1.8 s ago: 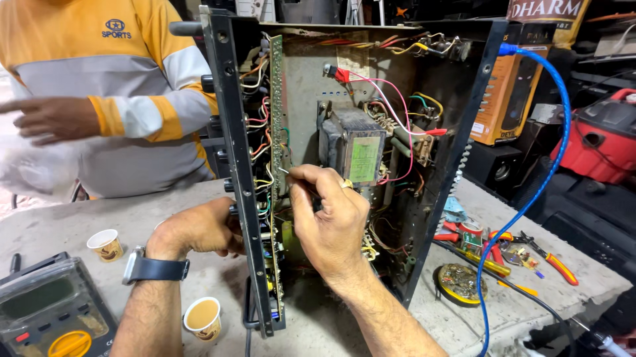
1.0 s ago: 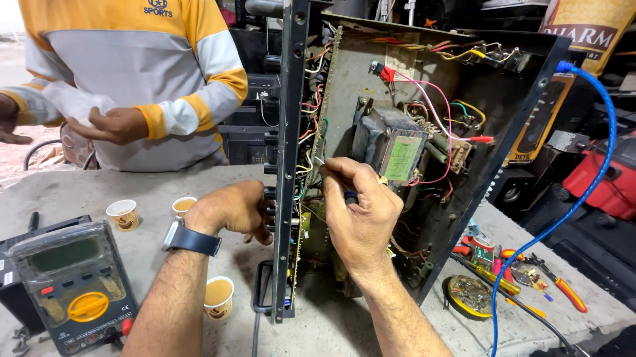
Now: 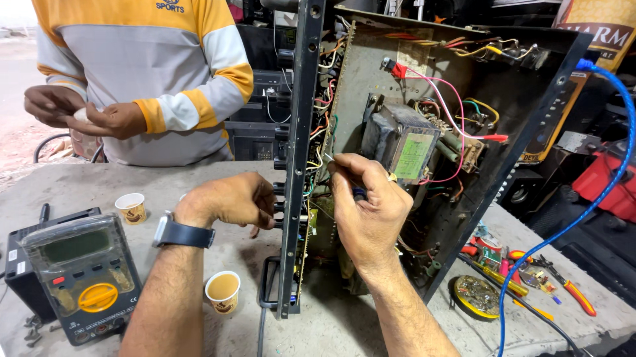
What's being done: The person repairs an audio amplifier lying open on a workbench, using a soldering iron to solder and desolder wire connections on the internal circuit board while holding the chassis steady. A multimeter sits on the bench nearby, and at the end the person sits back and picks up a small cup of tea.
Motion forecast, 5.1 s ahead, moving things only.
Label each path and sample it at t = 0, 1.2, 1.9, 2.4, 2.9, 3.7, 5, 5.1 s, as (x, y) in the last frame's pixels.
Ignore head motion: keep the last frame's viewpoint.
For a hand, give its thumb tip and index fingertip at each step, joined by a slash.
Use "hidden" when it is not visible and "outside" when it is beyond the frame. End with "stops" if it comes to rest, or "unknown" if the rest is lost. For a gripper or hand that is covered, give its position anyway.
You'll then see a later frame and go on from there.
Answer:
small screwdriver with dark blue handle: (348, 174) (351, 177) (349, 176) (367, 175) (372, 178) (386, 174) (387, 167) (381, 165)
left hand: (265, 226)/(266, 218) (281, 158)/(284, 175) (277, 174)/(275, 168) (282, 173)/(281, 170) (283, 179)/(284, 174) (292, 176)/(295, 167) stops
right hand: (338, 171)/(341, 157) (341, 174)/(343, 161) (338, 172)/(343, 156) (355, 168)/(372, 150) (358, 168)/(373, 156) (373, 164)/(390, 155) (387, 176)/(396, 169) (381, 173)/(390, 168)

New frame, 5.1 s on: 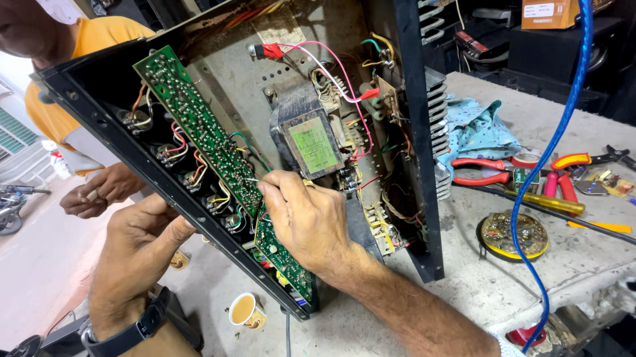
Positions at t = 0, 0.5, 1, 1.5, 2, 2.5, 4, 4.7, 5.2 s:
small screwdriver with dark blue handle: (256, 181) (248, 187) (247, 187) (245, 187) (242, 189) (243, 190) (264, 203) stops
left hand: (197, 220)/(203, 205) (194, 222)/(202, 209) (193, 219)/(201, 210) (197, 223)/(201, 209) (194, 227)/(193, 206) (193, 227)/(197, 210) (194, 227)/(198, 207) (195, 228)/(194, 204) (184, 210)/(202, 220)
right hand: (262, 189)/(268, 179) (256, 192)/(261, 186) (253, 193)/(260, 186) (251, 194)/(258, 187) (250, 194)/(255, 188) (250, 196)/(256, 189) stops

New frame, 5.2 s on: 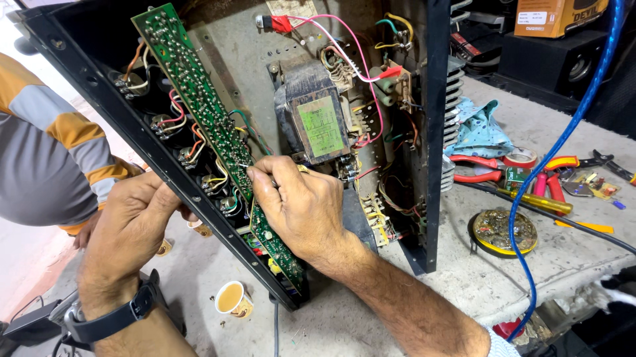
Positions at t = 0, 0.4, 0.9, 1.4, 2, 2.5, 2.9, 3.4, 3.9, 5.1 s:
small screwdriver with dark blue handle: (270, 179) (270, 179) (270, 180) (268, 181) (269, 181) (270, 181) (273, 186) (261, 181) (252, 180) (253, 181)
left hand: (180, 184)/(198, 197) (195, 202)/(201, 179) (194, 205)/(199, 178) (192, 204)/(193, 189) (190, 208)/(193, 188) (192, 206)/(193, 183) (192, 207)/(192, 188) (193, 205)/(192, 186) (188, 206)/(182, 195) (182, 204)/(183, 186)
right hand: (253, 174)/(261, 169) (252, 175)/(259, 168) (253, 175)/(260, 168) (249, 175)/(256, 170) (251, 173)/(258, 171) (251, 174)/(257, 170) (253, 179)/(260, 173) (238, 172)/(247, 166) (230, 172)/(243, 166) (229, 171)/(239, 167)

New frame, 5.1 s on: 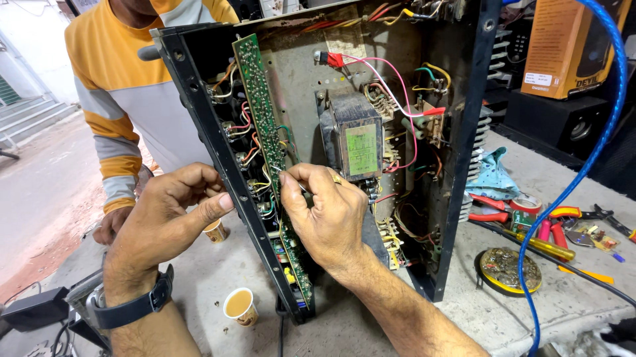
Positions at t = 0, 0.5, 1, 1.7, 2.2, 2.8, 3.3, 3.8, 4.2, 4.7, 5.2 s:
small screwdriver with dark blue handle: (303, 188) (287, 217) (285, 217) (277, 215) (278, 216) (282, 215) (280, 216) (256, 196) stops
left hand: (231, 202)/(231, 187) (230, 201)/(228, 188) (229, 201)/(230, 191) (227, 201)/(226, 193) (230, 206)/(230, 183) (232, 206)/(234, 190) (233, 202)/(227, 188) (233, 202)/(230, 185) (233, 207)/(231, 182) (232, 204)/(228, 180) (224, 171)/(231, 209)
right hand: (284, 178)/(293, 175) (267, 205)/(277, 203) (262, 204)/(270, 200) stops

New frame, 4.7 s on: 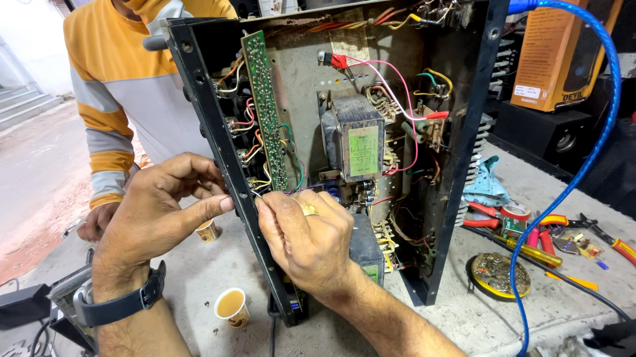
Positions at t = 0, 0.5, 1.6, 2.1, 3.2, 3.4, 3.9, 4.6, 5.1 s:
left hand: (229, 204)/(226, 180) (222, 170)/(228, 209) (222, 188)/(225, 206) (214, 182)/(224, 201) (226, 197)/(226, 187) (228, 198)/(225, 186) (224, 205)/(222, 183) (224, 201)/(225, 190) (224, 200)/(224, 192)

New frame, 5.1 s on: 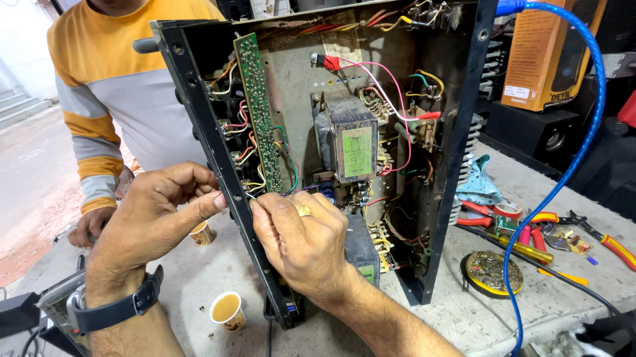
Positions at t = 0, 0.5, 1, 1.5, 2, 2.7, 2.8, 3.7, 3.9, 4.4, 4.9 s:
left hand: (221, 202)/(220, 194) (227, 205)/(223, 197) (228, 206)/(224, 197) (228, 205)/(222, 198) (227, 206)/(222, 198) (220, 206)/(219, 190) (221, 206)/(222, 191) (224, 207)/(223, 184) stops

